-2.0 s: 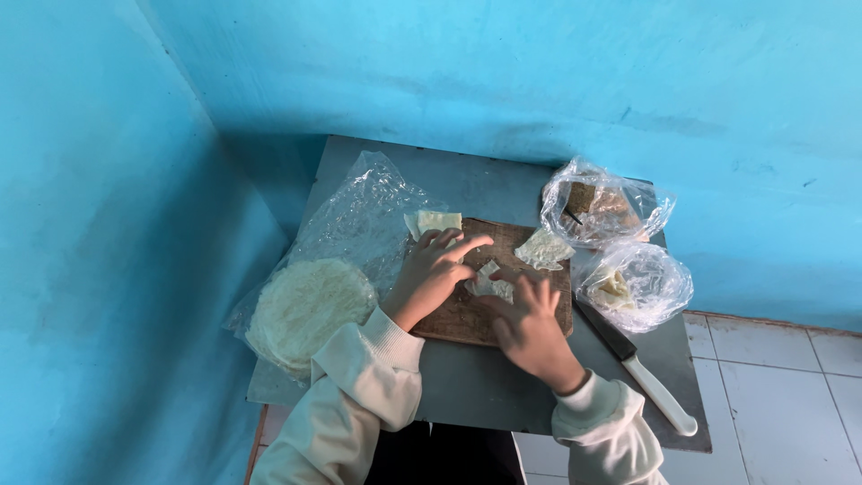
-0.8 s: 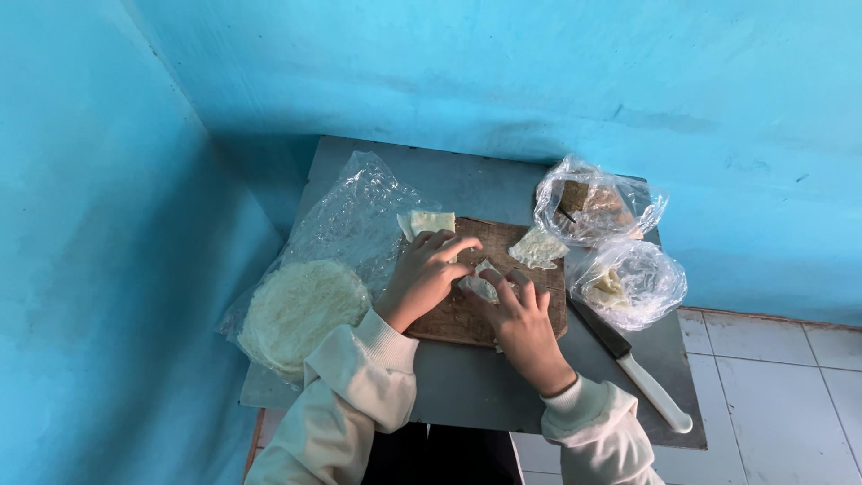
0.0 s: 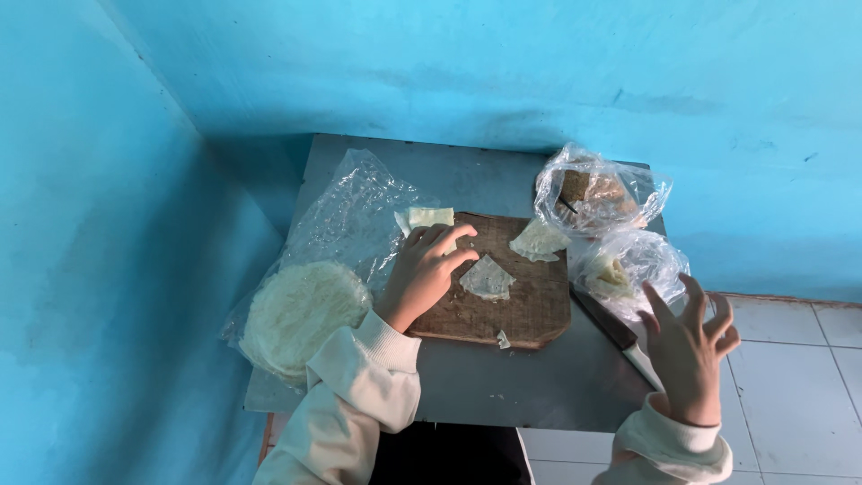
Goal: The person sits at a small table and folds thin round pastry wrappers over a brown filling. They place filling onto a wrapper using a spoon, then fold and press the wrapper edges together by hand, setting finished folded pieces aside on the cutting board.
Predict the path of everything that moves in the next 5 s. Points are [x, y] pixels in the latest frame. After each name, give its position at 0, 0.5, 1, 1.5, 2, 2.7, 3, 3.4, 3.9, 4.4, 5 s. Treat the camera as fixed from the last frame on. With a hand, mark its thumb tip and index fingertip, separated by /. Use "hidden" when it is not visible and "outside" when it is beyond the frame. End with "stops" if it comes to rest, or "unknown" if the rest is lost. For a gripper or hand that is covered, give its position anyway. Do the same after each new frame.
small black spoon: [571, 209] [571, 209] [571, 209] [571, 209] [579, 200] [588, 189] [587, 185] [580, 192] [580, 203] [597, 205] [535, 277]
right hand: [643, 318]/[644, 292] [657, 316]/[645, 310] [646, 310]/[664, 312] [601, 232]/[630, 215] [571, 196]/[598, 180] [585, 193]/[597, 178] [597, 185]/[604, 181] [590, 190]/[594, 182] [580, 193]/[590, 180] [610, 208]/[629, 203] [574, 284]/[588, 277]

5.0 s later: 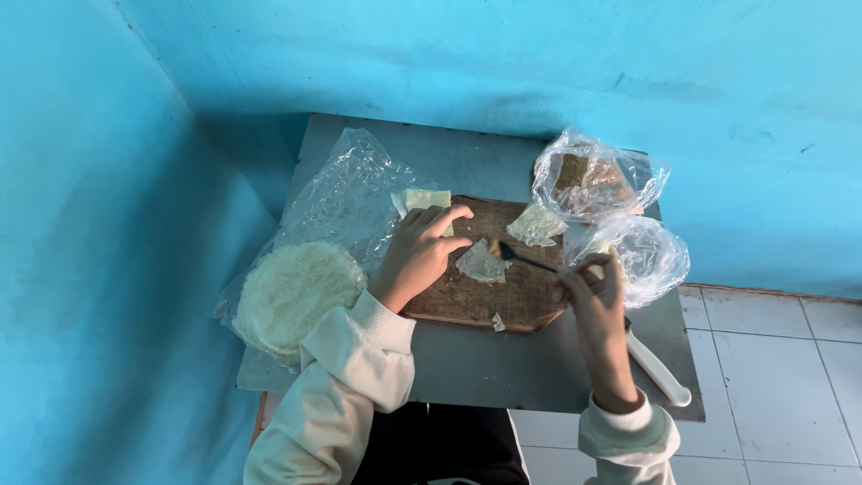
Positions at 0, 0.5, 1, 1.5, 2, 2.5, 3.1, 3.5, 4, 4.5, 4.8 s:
small black spoon: [531, 263] [525, 265] [519, 268] [515, 272] [517, 276] [520, 273] hidden hidden hidden hidden hidden
left hand: [446, 244]/[465, 246] [448, 251]/[464, 256] [450, 254]/[464, 261] [451, 254]/[467, 262] [452, 255]/[467, 260] [452, 257]/[467, 259] [457, 250]/[465, 245] [444, 260]/[451, 253] [440, 278]/[449, 268] stops
right hand: [569, 271]/[584, 265] [557, 277]/[575, 270] [549, 281]/[564, 276] [546, 292]/[553, 286] [546, 307]/[548, 295] [549, 304]/[553, 297] [575, 190]/[596, 190] [547, 236]/[540, 225] [532, 281]/[511, 260] [519, 274]/[510, 255] [509, 274]/[516, 246]

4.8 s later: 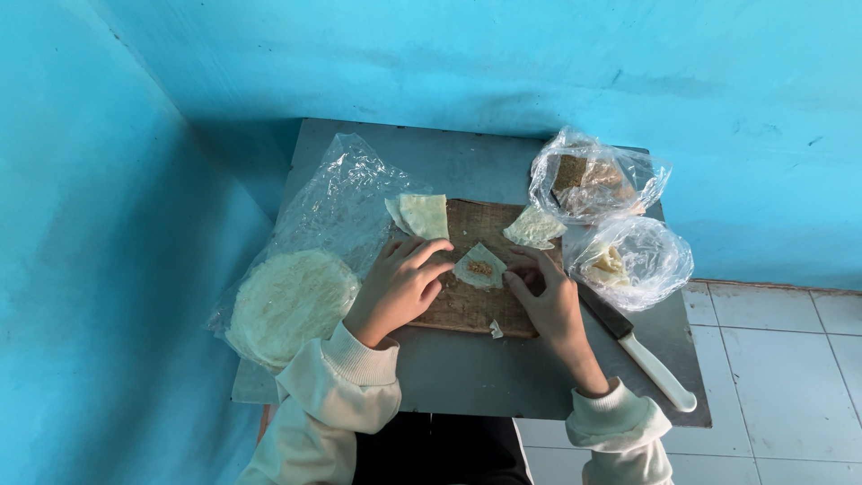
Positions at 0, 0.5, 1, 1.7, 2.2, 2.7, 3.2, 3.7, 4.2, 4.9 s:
left hand: [437, 280]/[446, 269] [439, 283]/[445, 274] [442, 284]/[446, 274] [436, 288]/[446, 274] [454, 282]/[449, 271] [455, 274]/[450, 267] [466, 274]/[457, 268] [460, 284]/[464, 272] stops
right hand: [509, 277]/[515, 248] [503, 273]/[511, 246] [508, 271]/[514, 250] [519, 275]/[522, 257] [502, 275]/[506, 264] [498, 271]/[502, 258] [495, 275]/[502, 263] [489, 280]/[496, 264] [495, 286]/[494, 271] [500, 288]/[499, 271]

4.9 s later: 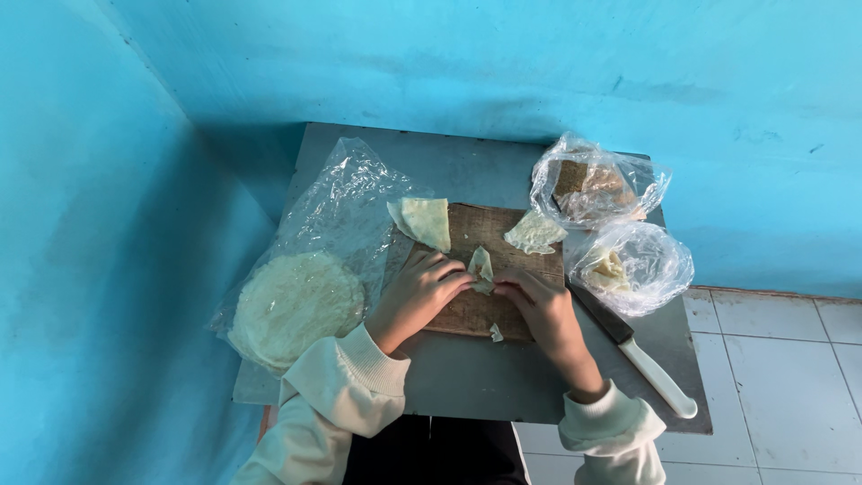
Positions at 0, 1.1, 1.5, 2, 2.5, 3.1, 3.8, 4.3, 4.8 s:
left hand: [465, 290]/[465, 278] [471, 283]/[465, 273] [472, 277]/[464, 269] [463, 281]/[465, 270] [454, 283]/[468, 270] [464, 281]/[465, 272] [465, 277]/[471, 265] [470, 278]/[471, 270] [473, 274]/[470, 265]

